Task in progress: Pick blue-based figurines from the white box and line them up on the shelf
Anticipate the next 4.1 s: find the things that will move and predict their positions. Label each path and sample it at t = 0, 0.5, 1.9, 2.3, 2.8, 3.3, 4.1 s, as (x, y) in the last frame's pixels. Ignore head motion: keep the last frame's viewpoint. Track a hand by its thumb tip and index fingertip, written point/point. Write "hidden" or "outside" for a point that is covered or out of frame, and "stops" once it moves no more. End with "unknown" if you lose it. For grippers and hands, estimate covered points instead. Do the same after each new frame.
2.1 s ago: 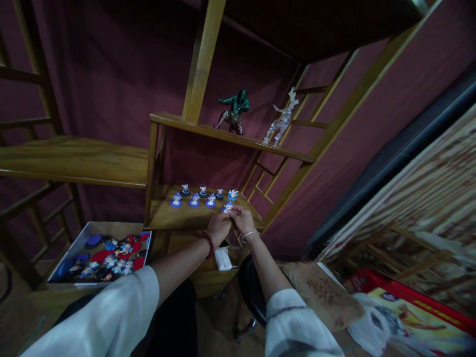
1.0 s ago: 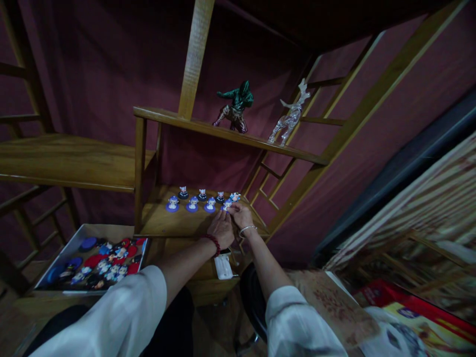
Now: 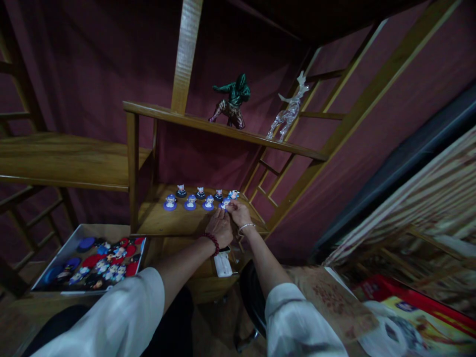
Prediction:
left hand: (231, 227)/(229, 215) (231, 226)/(228, 215) (231, 228)/(227, 217) (231, 228)/(228, 216) (231, 227)/(228, 216) (226, 227)/(231, 222) (200, 257)/(209, 261)
right hand: (226, 207)/(225, 205) (226, 207)/(225, 200) (226, 208)/(225, 206) (226, 208)/(225, 205) (229, 207)/(229, 197) (235, 210)/(234, 206) (211, 245)/(206, 242)

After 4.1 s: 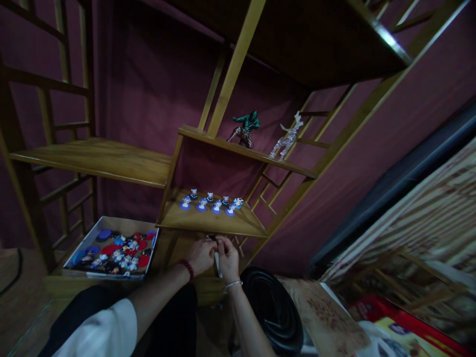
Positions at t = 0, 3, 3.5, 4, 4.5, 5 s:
left hand: (211, 250)/(218, 254) (109, 270)/(114, 272) (109, 267)/(115, 261) (107, 267)/(109, 270) (113, 267)/(115, 271) (115, 263)/(116, 267)
right hand: (221, 240)/(216, 239) (125, 266)/(125, 264) (132, 262)/(131, 256) unknown

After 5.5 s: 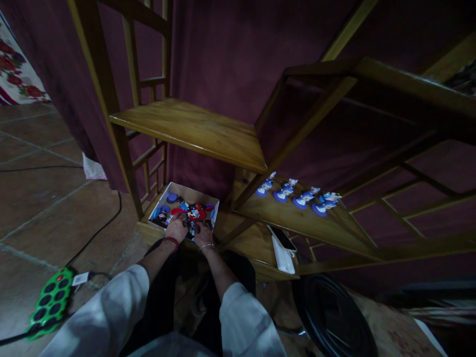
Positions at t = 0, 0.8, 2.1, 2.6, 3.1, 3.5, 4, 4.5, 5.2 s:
small white and light-blue figurine: hidden hidden (188, 222) (193, 220) (194, 222) (195, 222) (196, 221) stops
left hand: (184, 223)/(186, 217) (181, 213)/(185, 206) (182, 222)/(184, 213) unknown

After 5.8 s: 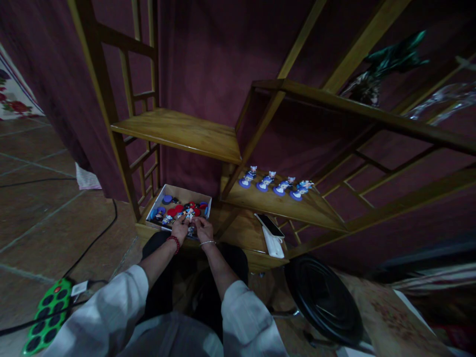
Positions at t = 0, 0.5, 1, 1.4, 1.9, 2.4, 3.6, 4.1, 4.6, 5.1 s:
left hand: (188, 218)/(189, 216) (192, 217)/(193, 217) (189, 220)/(193, 221) (183, 224)/(188, 220) (181, 221)/(182, 217) (180, 213)/(181, 209) (181, 203)/(180, 200) (183, 209)/(185, 202) (183, 211)/(187, 205) (177, 209)/(179, 207)

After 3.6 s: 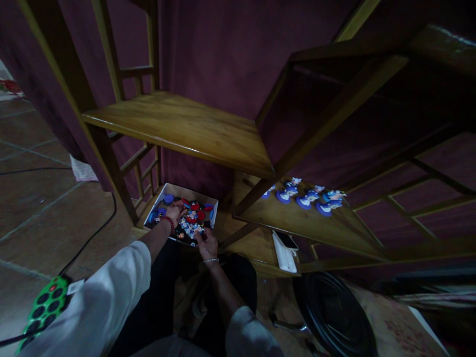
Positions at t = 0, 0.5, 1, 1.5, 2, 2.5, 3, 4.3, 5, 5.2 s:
round light-blue figurine base: hidden hidden hidden hidden (172, 218) (172, 221) (181, 225) (190, 231) stops
left hand: (183, 206)/(183, 202) (185, 212)/(188, 205) (185, 215)/(191, 209) (179, 213)/(181, 212) (170, 219)/(171, 217) (170, 221)/(169, 221) (179, 224)/(180, 224) (189, 233)/(189, 227) (187, 235)/(190, 223) (187, 236)/(190, 224)
right hand: (197, 232)/(198, 229) (197, 232)/(198, 228) (197, 231)/(198, 229) (197, 233)/(198, 230) (196, 235)/(197, 231) (197, 233)/(198, 232) (199, 230)/(200, 227) (198, 229)/(201, 218) stops

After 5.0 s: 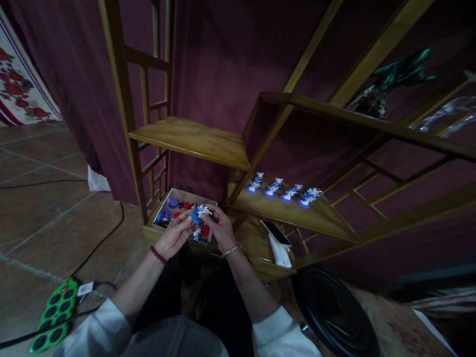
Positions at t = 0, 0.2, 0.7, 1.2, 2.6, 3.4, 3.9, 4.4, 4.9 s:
small white and light-blue figurine: (202, 211) (203, 211) (203, 211) (204, 213) (208, 218) (210, 222) (211, 226) (212, 225) (216, 217)
round light-blue figurine base: (195, 216) (195, 216) (195, 216) (196, 218) (201, 225) (205, 230) (207, 234) (207, 233) (211, 225)
left hand: (193, 217)/(195, 210) (193, 218)/(195, 210) (194, 217)/(196, 210) (194, 217)/(197, 214) (199, 221)/(200, 220) (203, 224)/(204, 225) (203, 225)/(207, 226) (205, 227)/(206, 228) (208, 221)/(210, 219)
right hand: (202, 215)/(203, 206) (203, 215)/(205, 207) (203, 216)/(205, 208) (204, 217)/(204, 208) (207, 223)/(205, 213) (210, 227)/(207, 217) (211, 230)/(207, 221) (212, 229)/(209, 221) (216, 223)/(213, 212)

